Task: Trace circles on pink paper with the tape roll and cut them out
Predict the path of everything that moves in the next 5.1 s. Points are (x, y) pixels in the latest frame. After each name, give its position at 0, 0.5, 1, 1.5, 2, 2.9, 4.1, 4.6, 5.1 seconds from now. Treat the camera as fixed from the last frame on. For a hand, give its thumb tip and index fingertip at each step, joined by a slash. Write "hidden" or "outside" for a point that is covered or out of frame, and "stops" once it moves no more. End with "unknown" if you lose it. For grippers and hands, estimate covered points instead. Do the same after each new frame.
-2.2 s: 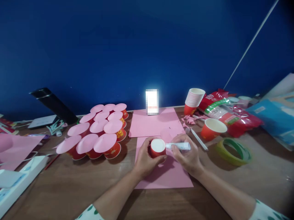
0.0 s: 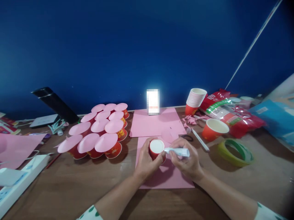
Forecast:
left hand: (164, 152)/(158, 139) (162, 153)/(155, 136) (162, 154)/(159, 139) (161, 154)/(158, 139) (160, 154)/(158, 139) (161, 154)/(158, 138) (161, 156)/(159, 138) stops
right hand: (171, 152)/(174, 150) (171, 153)/(173, 152) (171, 154)/(174, 152) (171, 155)/(173, 153) (171, 155)/(173, 153) (171, 155)/(173, 152) (171, 148)/(173, 148) (169, 147)/(173, 149) (171, 144)/(176, 150)

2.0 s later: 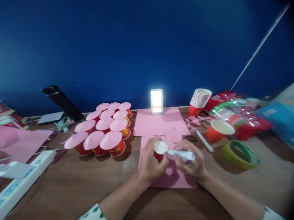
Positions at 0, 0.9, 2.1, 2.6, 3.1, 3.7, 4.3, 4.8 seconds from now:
white glue tube: (182, 155) (182, 153) (182, 148) (181, 147) (182, 147) (190, 127) (183, 123) (184, 125)
left hand: (164, 153)/(162, 138) (165, 153)/(163, 137) (165, 155)/(163, 137) (165, 156)/(162, 137) (164, 156)/(161, 137) (165, 154)/(156, 137) stops
right hand: (175, 155)/(178, 152) (175, 154)/(178, 151) (175, 148)/(177, 148) (174, 146)/(177, 149) (176, 144)/(180, 149) (188, 127)/(190, 124) (182, 122)/(184, 120) (172, 139)/(174, 130)

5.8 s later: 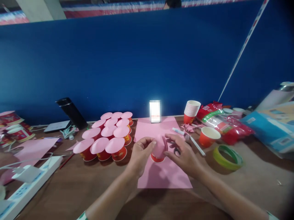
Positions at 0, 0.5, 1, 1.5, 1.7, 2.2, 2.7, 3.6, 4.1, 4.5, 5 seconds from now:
pink paper cone: (159, 145) (163, 137) (160, 141) (159, 143) (159, 144) stops
left hand: (156, 141)/(156, 142) (157, 137)/(157, 134) (158, 139)/(156, 135) (158, 139)/(152, 135) (158, 140)/(152, 137) (159, 142)/(152, 139) (160, 144)/(152, 139) (161, 146)/(153, 140) stops
right hand: (167, 150)/(166, 135) (167, 135)/(167, 135) (163, 135)/(164, 132) (162, 137)/(163, 135) (162, 137)/(163, 136) (161, 139)/(163, 136) (162, 139)/(163, 136) (161, 144)/(163, 137) (161, 145)/(162, 137) (161, 147)/(162, 137) (163, 145)/(162, 138)

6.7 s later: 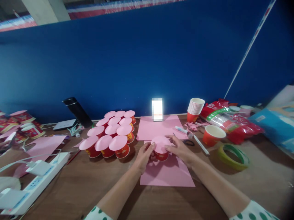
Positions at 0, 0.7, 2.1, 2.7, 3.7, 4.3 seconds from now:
red paper cup: (161, 156) (161, 156) (161, 156) (161, 156) (156, 156) (100, 164)
pink paper cone: (161, 144) (161, 144) (161, 145) (161, 145) (157, 144) (87, 157)
left hand: (155, 142)/(155, 147) (155, 143)/(155, 147) (162, 157)/(150, 139) (162, 158)/(150, 139) (162, 154)/(153, 142) (102, 166)/(87, 159)
right hand: (165, 145)/(165, 137) (165, 143)/(164, 138) (164, 160)/(166, 131) (167, 149)/(168, 133) (168, 154)/(161, 140) (165, 154)/(163, 140)

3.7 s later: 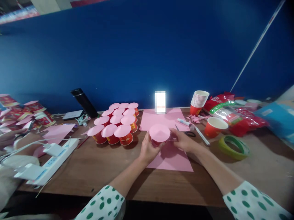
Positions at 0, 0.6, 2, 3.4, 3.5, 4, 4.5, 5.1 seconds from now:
red paper cup: (158, 143) (106, 147) (91, 151) stops
pink paper cone: (159, 132) (95, 141) (82, 144) stops
left hand: (163, 142)/(156, 131) (109, 149)/(95, 143) unknown
right hand: (170, 142)/(163, 129) (167, 142)/(165, 130) (187, 115)/(185, 113) (186, 122)/(186, 121) (183, 121)/(185, 121) (183, 126)/(182, 120) (194, 138)/(190, 129) (222, 144)/(234, 132)

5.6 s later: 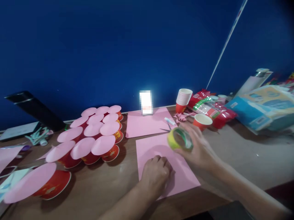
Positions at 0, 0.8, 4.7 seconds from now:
yellow-green tape roll: (180, 140) (143, 146) hidden
left hand: (174, 172)/(170, 170) (182, 192)/(176, 187) unknown
right hand: (178, 146)/(181, 124) (140, 155)/(138, 132) unknown

